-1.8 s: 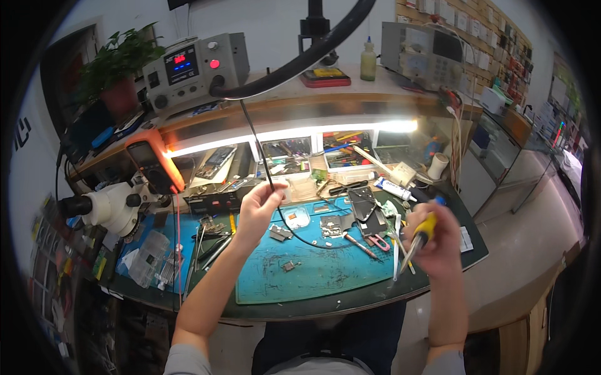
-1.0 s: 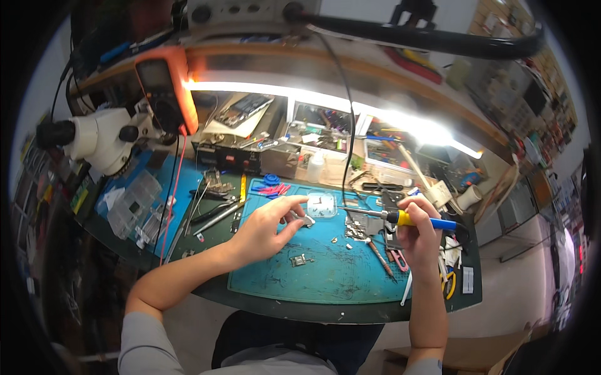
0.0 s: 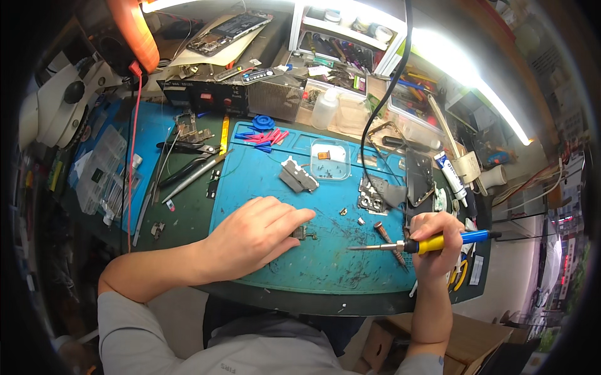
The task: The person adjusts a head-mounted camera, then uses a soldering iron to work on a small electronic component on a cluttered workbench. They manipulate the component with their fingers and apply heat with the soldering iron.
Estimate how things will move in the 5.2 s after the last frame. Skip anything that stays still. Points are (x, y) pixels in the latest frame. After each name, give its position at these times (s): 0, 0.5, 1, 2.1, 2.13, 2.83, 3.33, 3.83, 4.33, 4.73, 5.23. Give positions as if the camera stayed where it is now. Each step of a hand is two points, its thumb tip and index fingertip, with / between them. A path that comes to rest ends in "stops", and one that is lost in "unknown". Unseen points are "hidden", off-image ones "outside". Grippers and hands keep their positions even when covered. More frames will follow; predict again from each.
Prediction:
blue and yellow soldering iron: (423, 246) (413, 245) (416, 242) (379, 291) (380, 290) (373, 293) (372, 292) (372, 293) (384, 284) (379, 287) (377, 292)
small phone circuit board: (301, 232) (300, 234) (299, 236) (300, 248) (300, 249) (304, 249) (305, 249) (304, 249) (304, 245) (300, 249) (305, 252)
left hand: (290, 245)/(313, 215) (294, 248)/(317, 211) (295, 256)/(306, 224) (292, 266)/(299, 244) (292, 266)/(299, 244) (292, 266)/(300, 245) (291, 267)/(300, 245) (289, 270)/(299, 247) (297, 258)/(304, 240) (294, 261)/(302, 245) (293, 260)/(302, 248)
right hand: (450, 222)/(413, 239) (423, 229)/(407, 232) (431, 225)/(413, 231) (382, 296)/(381, 276) (383, 295)/(381, 275) (377, 297)/(373, 283) (376, 293)/(372, 281) (380, 294)/(374, 280) (392, 284)/(383, 270) (387, 279)/(376, 275) (385, 288)/(376, 280)

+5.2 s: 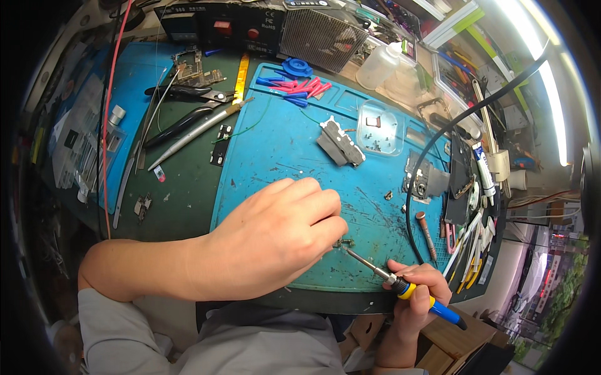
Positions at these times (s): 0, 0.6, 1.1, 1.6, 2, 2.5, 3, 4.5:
blue and yellow soldering iron: (407, 290) (427, 278) (408, 246) (409, 253) (406, 274) (398, 279) (398, 288) (400, 299)
small phone circuit board: (340, 243) (348, 241) (349, 253) (353, 263) (360, 265) (361, 264) (365, 271) (368, 268)
left hand: (318, 249)/(333, 236) (315, 246)/(331, 233) (336, 250)/(348, 241) (341, 263)/(348, 254) (342, 271)/(351, 260) (336, 266)/(345, 261) (338, 268)/(348, 267) (337, 272)/(357, 273)
right hand: (418, 289)/(405, 275) (425, 305)/(432, 259) (362, 255)/(392, 229) (361, 258)/(401, 234) (362, 263)/(389, 266) (354, 272)/(368, 274) (353, 276)/(369, 285) (353, 285)/(367, 301)

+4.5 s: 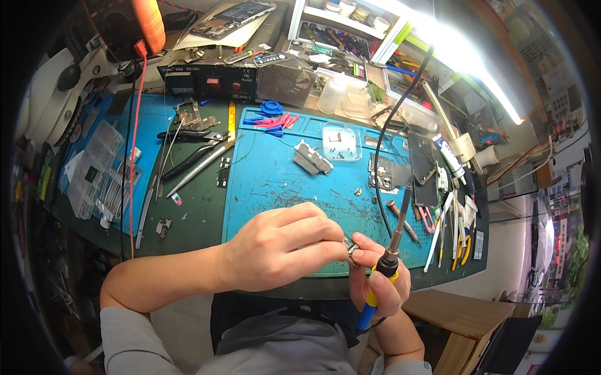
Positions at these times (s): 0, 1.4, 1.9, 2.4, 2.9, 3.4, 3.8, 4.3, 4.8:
blue and yellow soldering iron: (385, 270) (379, 273) (379, 272) (367, 251) (387, 271) (385, 276) (404, 276) (397, 278) (394, 279)
small phone circuit board: (350, 247) (345, 249) (345, 247) (326, 239) (315, 233) (316, 236) (317, 226) (310, 226) (312, 225)
left hand: (326, 256)/(340, 250) (327, 257)/(333, 249) (327, 258)/(338, 249) (326, 254)/(335, 229) (309, 248)/(315, 222) (306, 247)/(316, 228) (301, 232)/(313, 221) (302, 220)/(308, 214) (303, 215)/(307, 206)
right hand: (345, 269)/(354, 272) (339, 271)/(352, 277) (339, 273)/(349, 273) (341, 255)/(344, 245) (373, 300)/(387, 253) (381, 289)/(384, 261) (410, 291)/(405, 261) (396, 294)/(400, 264) (389, 294)/(397, 267)

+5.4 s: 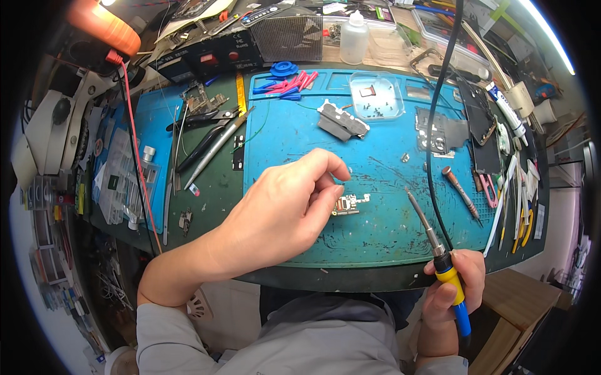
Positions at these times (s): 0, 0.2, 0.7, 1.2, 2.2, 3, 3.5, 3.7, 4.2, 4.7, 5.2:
blue and yellow soldering iron: (446, 272) (453, 261) (439, 253) (442, 253) (442, 252) (437, 243) (433, 244) (434, 244) (474, 259) (433, 277) (421, 286)
small phone circuit board: (347, 203) (359, 226) (376, 256) (377, 258) (378, 252) (385, 244) (382, 249) (382, 251) (363, 204) (369, 216) (368, 214)
left hand: (335, 195)/(339, 181) (349, 214)/(359, 198) (363, 247)/(377, 234) (363, 246)/(375, 233) (361, 246)/(372, 233) (368, 250)/(372, 230) (368, 241)/(371, 233) (367, 242)/(371, 234) (342, 209)/(347, 203) (347, 224)/(353, 214) (345, 230)/(355, 217)
right hand: (433, 295)/(453, 253) (419, 298)/(447, 251) (370, 272)/(409, 248) (369, 274)/(415, 248) (367, 268)/(414, 248) (378, 256)/(412, 232) (376, 262)/(411, 234) (377, 265)/(412, 233) (448, 319)/(484, 227) (423, 284)/(433, 262) (416, 288)/(424, 271)

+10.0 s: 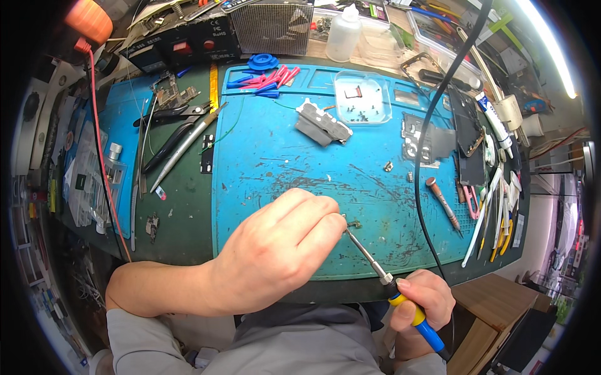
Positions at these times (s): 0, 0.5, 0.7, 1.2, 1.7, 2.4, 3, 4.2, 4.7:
right hand: (393, 300)/(398, 282) (397, 299)/(400, 282) (399, 302)/(401, 286) (398, 300)/(400, 283) (398, 301)/(401, 284) (396, 300)/(401, 282) (395, 302)/(401, 283) (399, 311)/(402, 280) (397, 299)/(401, 283)

